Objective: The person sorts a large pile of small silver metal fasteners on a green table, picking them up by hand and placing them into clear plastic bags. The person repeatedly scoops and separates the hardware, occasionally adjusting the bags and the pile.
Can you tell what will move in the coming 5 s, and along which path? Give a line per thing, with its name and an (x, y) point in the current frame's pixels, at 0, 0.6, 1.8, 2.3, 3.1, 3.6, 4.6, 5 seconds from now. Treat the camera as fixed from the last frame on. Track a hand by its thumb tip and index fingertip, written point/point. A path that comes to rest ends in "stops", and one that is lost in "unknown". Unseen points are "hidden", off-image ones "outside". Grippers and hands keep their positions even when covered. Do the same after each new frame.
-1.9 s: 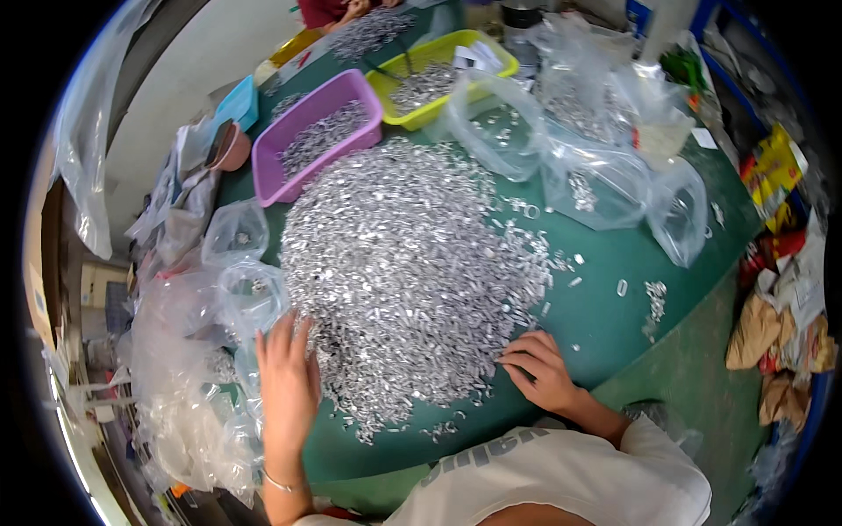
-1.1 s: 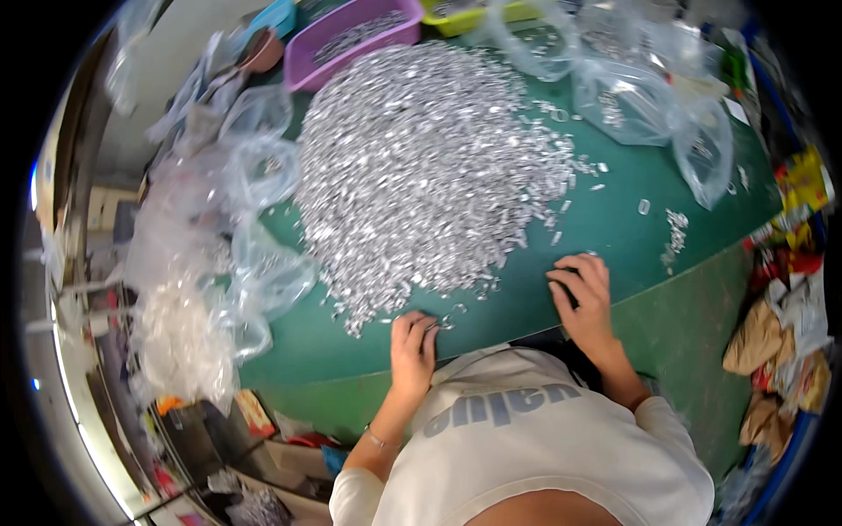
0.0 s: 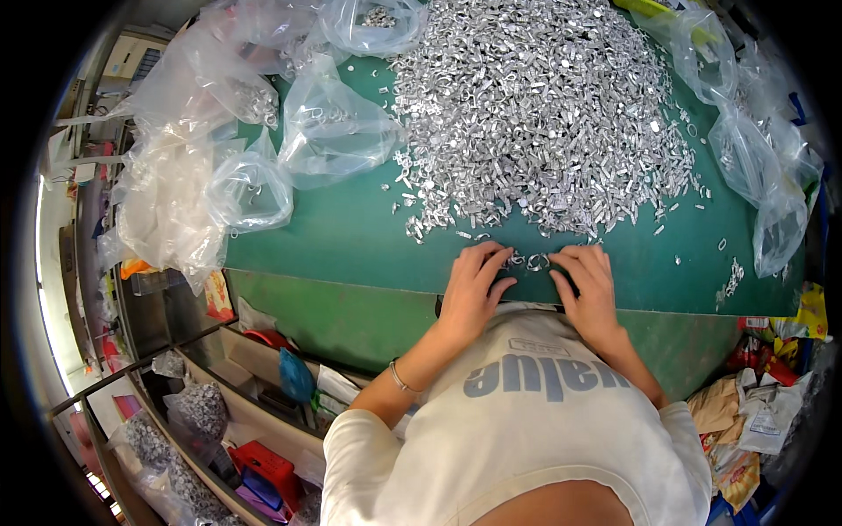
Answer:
left hand: (508, 281)/(507, 247) (533, 287)/(535, 254) (531, 251)/(532, 229) (525, 233)/(526, 218) (512, 255)/(524, 246) (550, 253)/(551, 237) (565, 250)/(563, 237) (564, 250)/(565, 240)
right hand: (551, 278)/(549, 259) (563, 268)/(556, 246) (576, 246)/(577, 234) (571, 248)/(571, 236) (565, 251)/(565, 241) (573, 252)/(574, 244) (584, 271)/(591, 262) (589, 271)/(594, 253)

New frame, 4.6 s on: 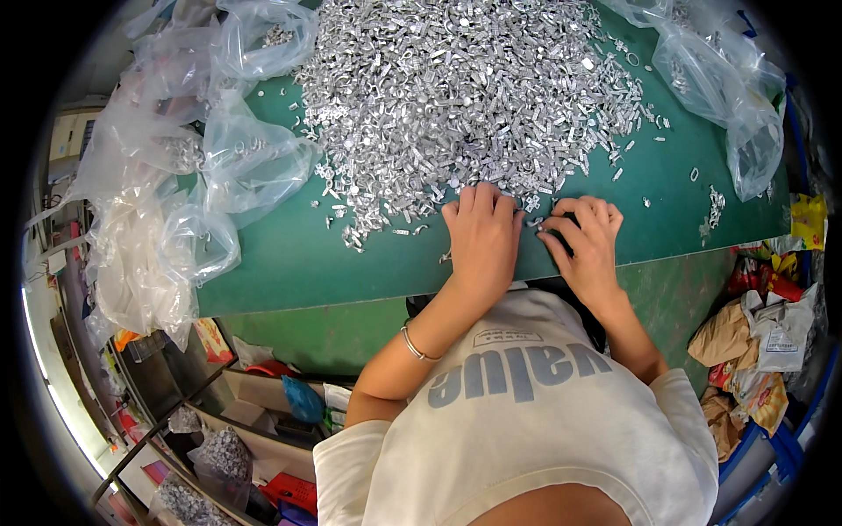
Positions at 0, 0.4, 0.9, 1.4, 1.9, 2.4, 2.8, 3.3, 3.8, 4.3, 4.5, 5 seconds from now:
bunch of small silver metal rings: hidden hidden hidden (488, 246) (476, 249) (470, 281) (466, 302) (491, 260) (519, 210) (599, 201) (622, 198) (629, 190)
left hand: (519, 219)/(513, 207) (517, 220)/(514, 209) (506, 230)/(505, 218) (475, 247)/(477, 229) (459, 304)/(467, 286) (447, 256)/(492, 257) (475, 258)/(492, 270) (482, 232)/(501, 237) (479, 179)/(490, 155) unknown
right hand: (545, 237)/(550, 226) (550, 236)/(550, 215) (541, 250)/(540, 227) (523, 252)/(521, 231) (501, 267)/(496, 233) (487, 305)/(461, 280) (493, 313)/(480, 308) (501, 208)/(460, 210) (507, 161)/(502, 173) (593, 153)/(581, 165) (609, 152)/(595, 159) (617, 147)/(596, 151)

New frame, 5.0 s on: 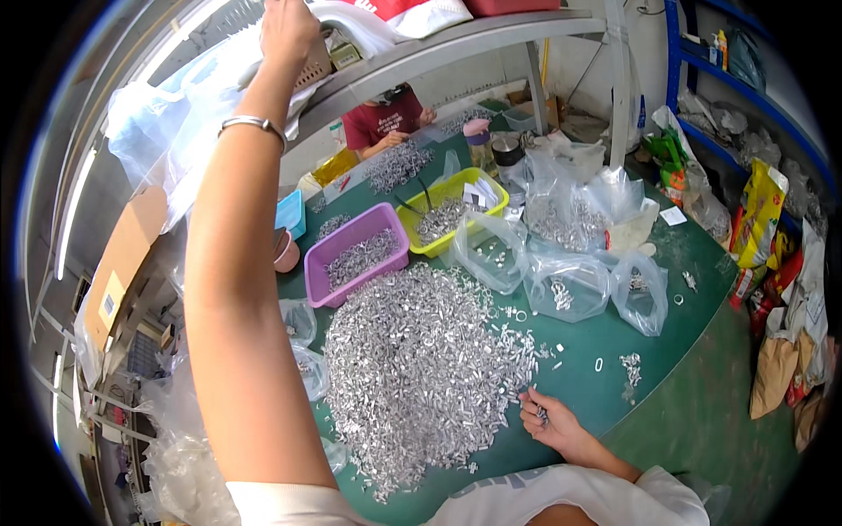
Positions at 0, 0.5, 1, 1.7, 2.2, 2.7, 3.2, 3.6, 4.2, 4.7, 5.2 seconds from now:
bunch of small silver metal rings: (542, 416) (550, 417) (548, 419) (536, 424) (522, 446) hidden hidden hidden hidden hidden (545, 427)
flat clear plastic bag: hidden hidden hidden hidden (416, 399) (470, 415) (413, 432) (448, 457) (477, 448) (487, 447) (391, 450)
left hand: (301, 13)/(295, 3) outside outside unknown
right hand: (537, 384)/(523, 395) (541, 389)/(530, 399) (537, 392)/(526, 403) (519, 396)/(505, 405) (500, 419)/(478, 409) (482, 426)/(466, 432) (501, 423)/(487, 430) (501, 411)/(500, 431) (521, 449)/(525, 451) (533, 453)/(533, 453) (518, 429)/(517, 417)

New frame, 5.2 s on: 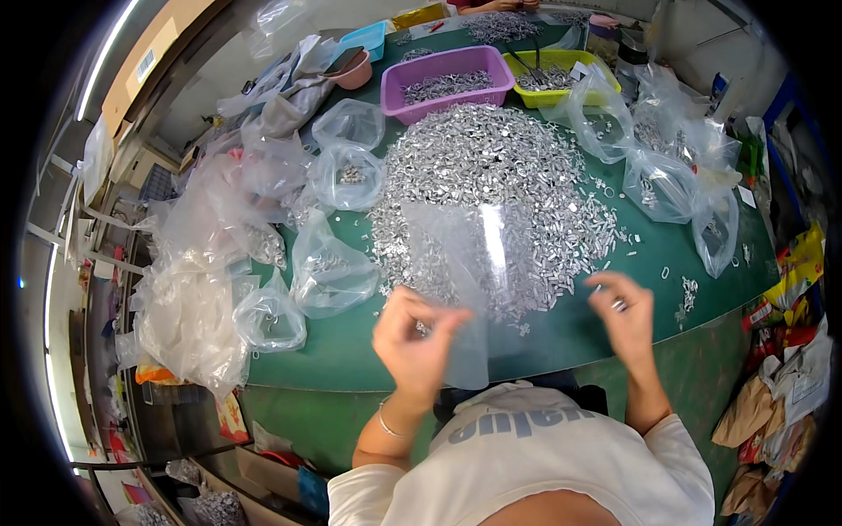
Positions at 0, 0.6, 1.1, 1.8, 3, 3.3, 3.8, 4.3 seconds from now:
flat clear plastic bag: (460, 276) (506, 271) (537, 280) (469, 292) (608, 267) (643, 215) (754, 160) (692, 136)
left hand: (470, 309)/(456, 316) (437, 284)/(408, 281) (473, 285)/(483, 255) (409, 328)/(392, 276) (586, 236)/(597, 221) (626, 184)/(633, 159) (705, 191)/(736, 128) (685, 145)/(637, 100)
right hand: (591, 298)/(592, 285) (584, 284)/(581, 280) (615, 239)/(619, 268) (562, 240)/(573, 274) (641, 271)/(646, 255) (660, 260)/(662, 263) (769, 217)/(758, 215) (707, 177)/(698, 180)

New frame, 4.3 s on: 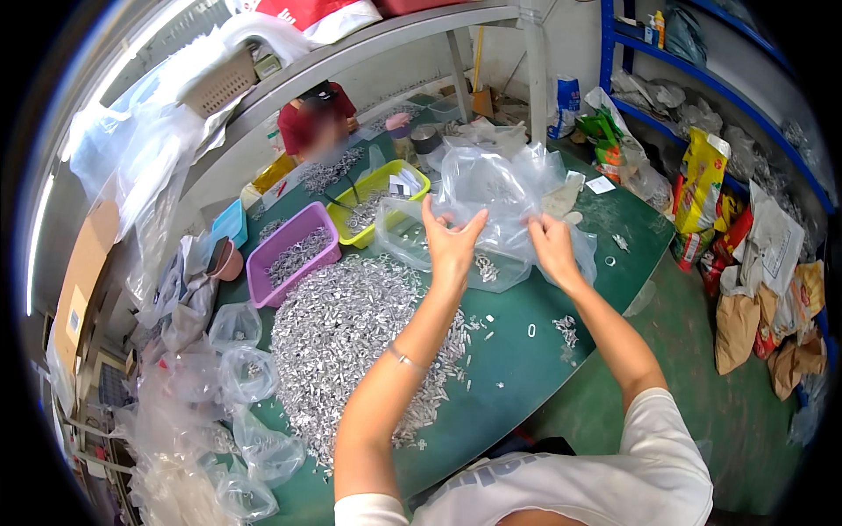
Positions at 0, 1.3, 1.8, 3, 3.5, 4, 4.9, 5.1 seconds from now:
bunch of small silver metal rings: hidden (327, 405) hidden hidden hidden hidden (263, 513) (259, 518)
flat clear plastic bag: (493, 195) (264, 461) outside outside (253, 519) (252, 523) (260, 523) (259, 523)
small clear plastic bag with rolled rim: (246, 497) (246, 497) (246, 497) (258, 462) (267, 448) (250, 479) stops
wide clear plastic bag with a few metal parts: (267, 447) (267, 447) (261, 431) (249, 431) stops
left hand: (482, 216)/(429, 200) (269, 475)/(260, 472) outside outside outside outside outside outside/(254, 525)
right hand: (528, 220)/(525, 226) (351, 398)/(331, 385) (257, 445)/(264, 425) (268, 435)/(276, 430) (277, 426)/(284, 419) (281, 521)/(287, 525) (263, 502)/(264, 501) (290, 515)/(282, 506)

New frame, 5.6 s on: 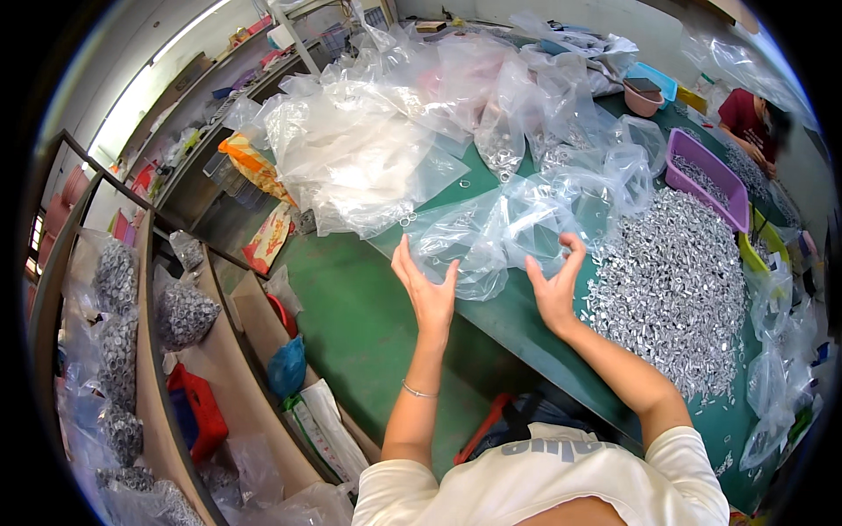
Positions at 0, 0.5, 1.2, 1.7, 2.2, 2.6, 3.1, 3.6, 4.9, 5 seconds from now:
bunch of small silver metal rings: (455, 233) (438, 239) (478, 226) (460, 221) (460, 221) (467, 227) hidden hidden hidden hidden
flat clear plastic bag: (460, 247) (453, 244) (491, 237) (469, 242) (469, 242) (477, 247) (483, 255) (495, 253) (489, 249) (489, 249)
small clear plastic bag with rolled rim: (539, 224) (540, 167) (550, 157) (527, 166) (510, 174) stops
left hand: (451, 262)/(404, 235) (418, 272)/(407, 247) (488, 256)/(459, 227) (493, 263)/(467, 242) (473, 261)/(464, 254) (480, 270)/(459, 250) (439, 248)/(436, 234) (460, 259)/(460, 233) (554, 288)/(551, 260) (583, 326)/(588, 299)
right hand: (522, 262)/(554, 235) (508, 151)/(505, 150) (528, 127)/(521, 128) (509, 142)/(510, 147) (516, 230)/(524, 208) (516, 245)/(517, 237) (520, 232)/(509, 230) (512, 236)/(531, 213) (593, 311)/(594, 278) (620, 324)/(624, 293)

